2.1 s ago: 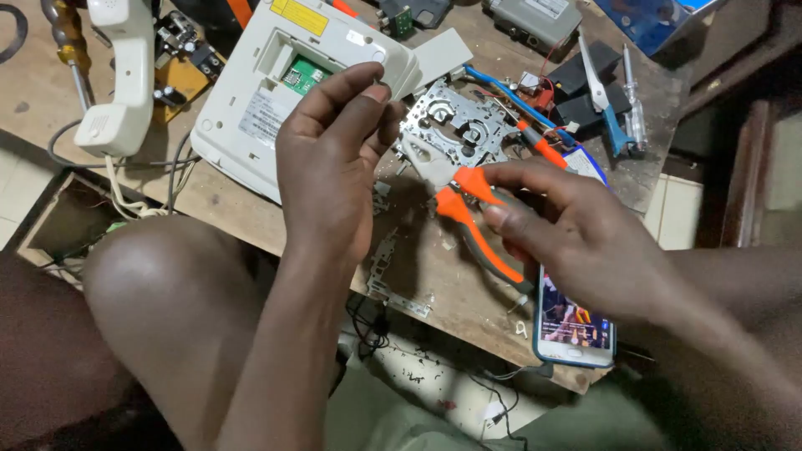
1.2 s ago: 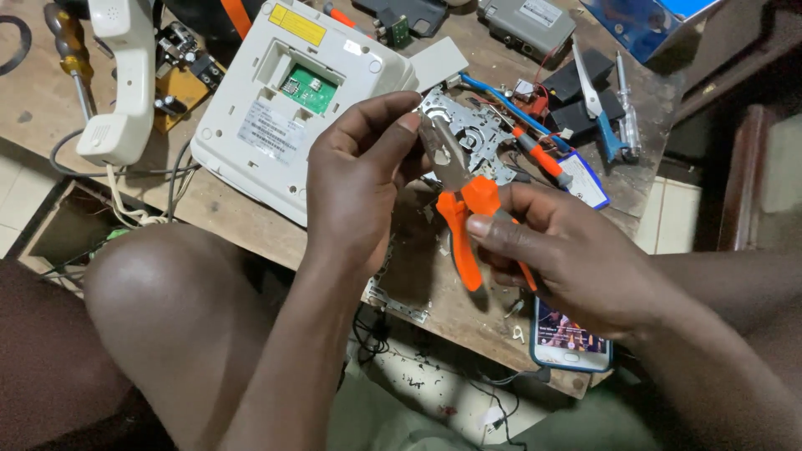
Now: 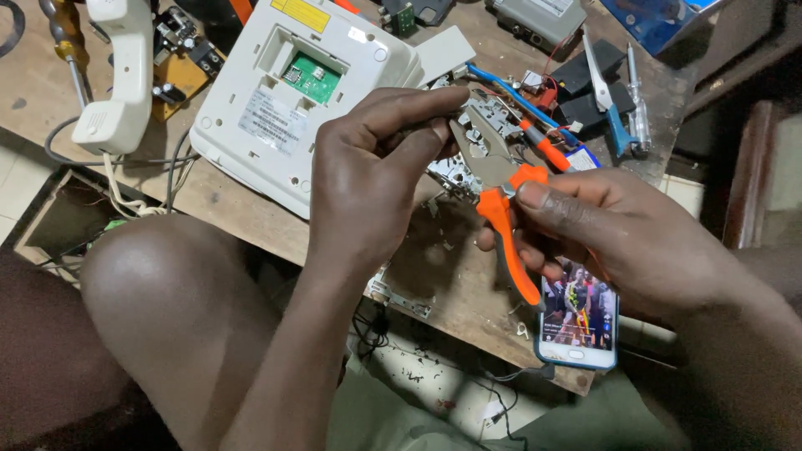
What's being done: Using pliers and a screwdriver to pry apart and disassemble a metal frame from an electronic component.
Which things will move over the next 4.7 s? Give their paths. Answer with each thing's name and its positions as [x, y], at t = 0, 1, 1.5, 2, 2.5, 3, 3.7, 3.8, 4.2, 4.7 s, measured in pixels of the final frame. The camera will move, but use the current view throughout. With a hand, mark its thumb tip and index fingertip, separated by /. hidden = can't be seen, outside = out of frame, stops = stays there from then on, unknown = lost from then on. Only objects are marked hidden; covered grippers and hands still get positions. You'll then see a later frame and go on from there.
orange-handled pliers: [516, 198] [520, 201] [525, 206] [517, 211] [518, 198] [524, 195] [530, 206] [533, 207] [532, 210] [529, 201]
tiny metal piece: hidden hidden [463, 121] [448, 140] [445, 125] [458, 120] [462, 129] [463, 130] [462, 128] [462, 122]
left hand: [441, 130]/[464, 98] [442, 145]/[466, 90] [454, 128]/[463, 119] [439, 140]/[446, 168] [431, 126]/[437, 165] [446, 133]/[455, 114] [448, 141]/[466, 117] [449, 140]/[465, 118] [453, 143]/[451, 133] [450, 132]/[453, 116]
right hand: [529, 195]/[494, 245] [541, 178]/[514, 224] [548, 183]/[514, 238] [508, 220]/[515, 275] [498, 212]/[536, 250] [531, 196]/[492, 239] [552, 196]/[508, 242] [550, 196]/[522, 254] [535, 206]/[528, 269] [532, 203]/[528, 265]

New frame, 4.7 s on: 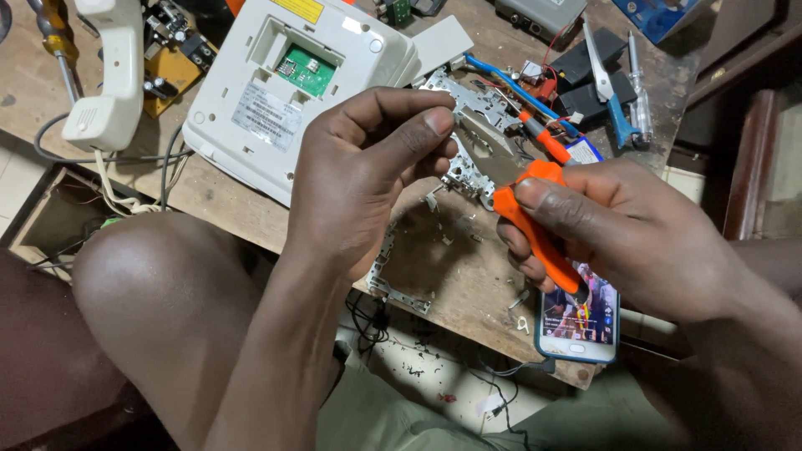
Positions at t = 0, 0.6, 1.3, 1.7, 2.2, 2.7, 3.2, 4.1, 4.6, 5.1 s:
orange-handled pliers: [528, 195] [536, 169] [528, 177] [524, 179] [525, 179] [527, 177] [525, 179] [444, 255] [446, 247] [451, 238]
L-shaped metal bracket: [377, 284] [377, 284] [377, 284] [377, 284] [377, 284] [377, 284] [377, 284] [377, 284] [377, 284] [397, 291]
tiny metal piece: [456, 114] [445, 108] [440, 113] [439, 124] [440, 125] [441, 126] [442, 123] hidden hidden hidden
left hand: [444, 125]/[447, 108] [433, 120]/[442, 106] [428, 123]/[442, 95] [433, 130]/[444, 107] [428, 126]/[448, 109] [442, 141]/[447, 88] [439, 136]/[450, 105] [388, 163]/[399, 137] [374, 167]/[385, 161] [379, 248]/[388, 251]
right hand: [530, 197]/[527, 260] [535, 169]/[519, 223] [514, 202]/[536, 201] [513, 207]/[535, 206] [511, 207]/[535, 203] [518, 202]/[537, 203] [513, 207]/[537, 202] [440, 283]/[457, 266] [435, 279]/[455, 269] [441, 280]/[463, 261]

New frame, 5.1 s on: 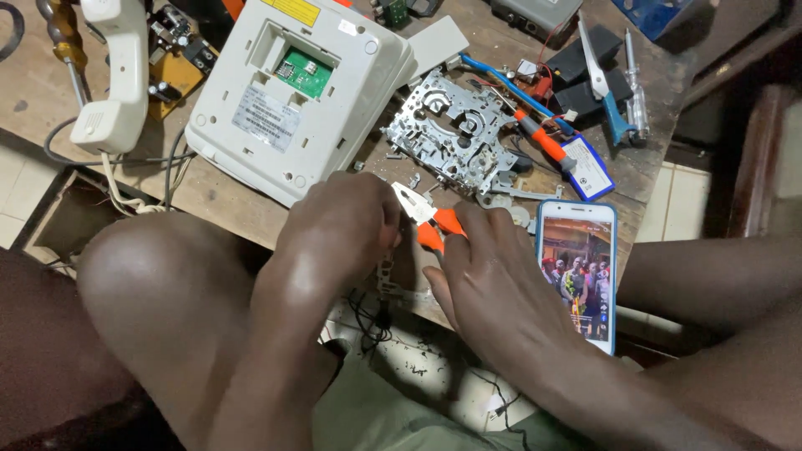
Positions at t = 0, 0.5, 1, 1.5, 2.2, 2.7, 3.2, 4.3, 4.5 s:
orange-handled pliers: [442, 234] [439, 232] [440, 225] [437, 235] [440, 237] [440, 237] [440, 237] [498, 188] [482, 201]
perforated metal chassis plate: [451, 130] [451, 130] [451, 130] [451, 130] [446, 134] [457, 113] [400, 136] [315, 106] [332, 108]
L-shaped metal bracket: [385, 283] [370, 245] [368, 239] hidden hidden hidden hidden [386, 240] [386, 240]
left hand: [372, 244]/[382, 247] [376, 195]/[368, 201] [377, 196]/[377, 190] [394, 159]/[382, 128] [401, 155]/[395, 139] [407, 127]/[409, 116] [315, 72]/[403, 25] [198, 62]/outside [214, 63]/outside
right hand: [434, 275]/[456, 256] [452, 259]/[446, 227] [424, 275]/[421, 265] [429, 274]/[450, 240] [462, 225]/[486, 200] [484, 199]/[491, 183] [438, 249]/[453, 221] [520, 196]/[528, 245] [537, 192]/[506, 226]

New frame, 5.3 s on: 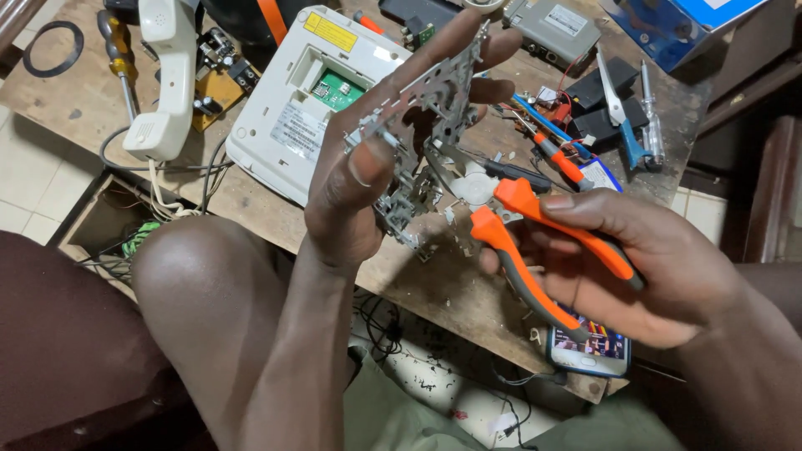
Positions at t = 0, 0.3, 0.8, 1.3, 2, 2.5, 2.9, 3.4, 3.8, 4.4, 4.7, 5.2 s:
orange-handled pliers: [508, 217] [498, 223] [487, 222] [517, 204] [531, 218] [541, 213] [513, 208] [508, 218] [537, 206] [518, 230] [526, 235] [527, 236]
perforated metal chassis plate: [420, 129] [424, 132] [402, 131] [396, 131] [454, 155] [457, 150] [455, 151] [411, 142] [422, 148] [449, 154] [455, 158] [461, 159]
left hand: [378, 171]/[475, 25] [387, 177]/[486, 38] [304, 80]/[414, 10] [305, 79]/[404, 11] [428, 156]/[519, 74] [456, 174]/[525, 70] [443, 135]/[499, 48] [299, 82]/[422, 13] [339, 96]/[450, 30] [386, 109]/[492, 49] [398, 109]/[511, 69] [424, 140]/[528, 78]
right hand: [566, 208]/[501, 211] [535, 210]/[486, 243] [503, 227]/[483, 260] [534, 214]/[546, 266] [578, 207]/[500, 236] [590, 188]/[514, 225] [533, 210]/[493, 232] [531, 231]/[487, 247] [587, 181]/[499, 204] [558, 213]/[500, 283] [575, 227]/[518, 278] [583, 222]/[500, 247]

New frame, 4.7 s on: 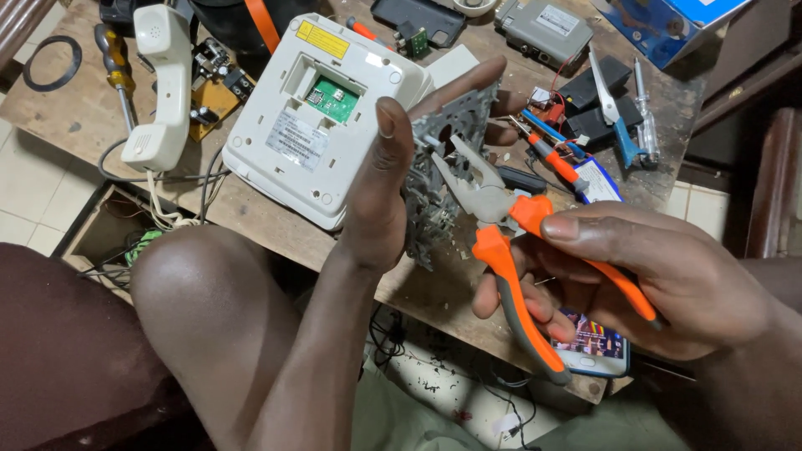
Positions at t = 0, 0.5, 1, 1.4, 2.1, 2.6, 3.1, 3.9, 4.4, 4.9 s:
orange-handled pliers: [515, 236] [516, 236] [514, 237] [520, 239] [521, 242] [497, 234] [528, 220] [509, 251] [515, 253] [500, 253]
perforated metal chassis plate: [442, 160] [447, 161] [446, 163] [447, 161] [448, 160] [430, 164] [421, 156] [434, 166] [449, 180] [443, 184]
left hand: [380, 115]/[496, 71] [405, 144]/[511, 80] [396, 149]/[510, 79] [410, 155]/[513, 81] [416, 157]/[511, 83] [338, 104]/[473, 51] [324, 89]/[452, 40] [366, 99]/[489, 67] [425, 130]/[533, 115] [431, 117]/[513, 111]
right hand: [563, 227]/[508, 278] [570, 221]/[489, 248] [564, 217]/[481, 252] [573, 218]/[485, 256] [563, 222]/[497, 300] [524, 245]/[477, 271] [542, 250]/[554, 291] [543, 265]/[507, 296] [533, 269]/[488, 291] [514, 266]/[489, 311]

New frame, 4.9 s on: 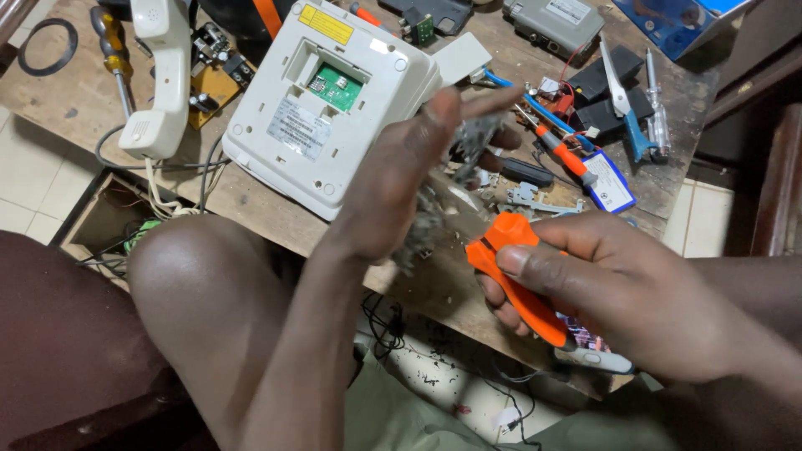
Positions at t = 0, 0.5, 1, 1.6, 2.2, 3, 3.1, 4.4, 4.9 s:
orange-handled pliers: [505, 248] [504, 232] [493, 249] [482, 258] [484, 255] [456, 267] [458, 260] [487, 253] [478, 251]
perforated metal chassis plate: [449, 175] [429, 157] [425, 154] [418, 137] [423, 148] [382, 128] [375, 119] [422, 149] [420, 143]
left hand: [438, 105]/[522, 101] [339, 59]/[481, 43] [338, 65]/[467, 37] [325, 97]/[456, 22] [355, 124]/[488, 38] [321, 97]/[399, 6] [289, 84]/[390, 2] [358, 151]/[483, 55] [370, 105]/[458, 30]
right hand: [520, 261]/[493, 307] [527, 242]/[469, 265] [513, 249]/[461, 296] [509, 254]/[459, 312] [520, 234]/[463, 283] [464, 280]/[455, 333] [472, 274]/[457, 324] [530, 234]/[465, 277] [493, 255]/[467, 291]

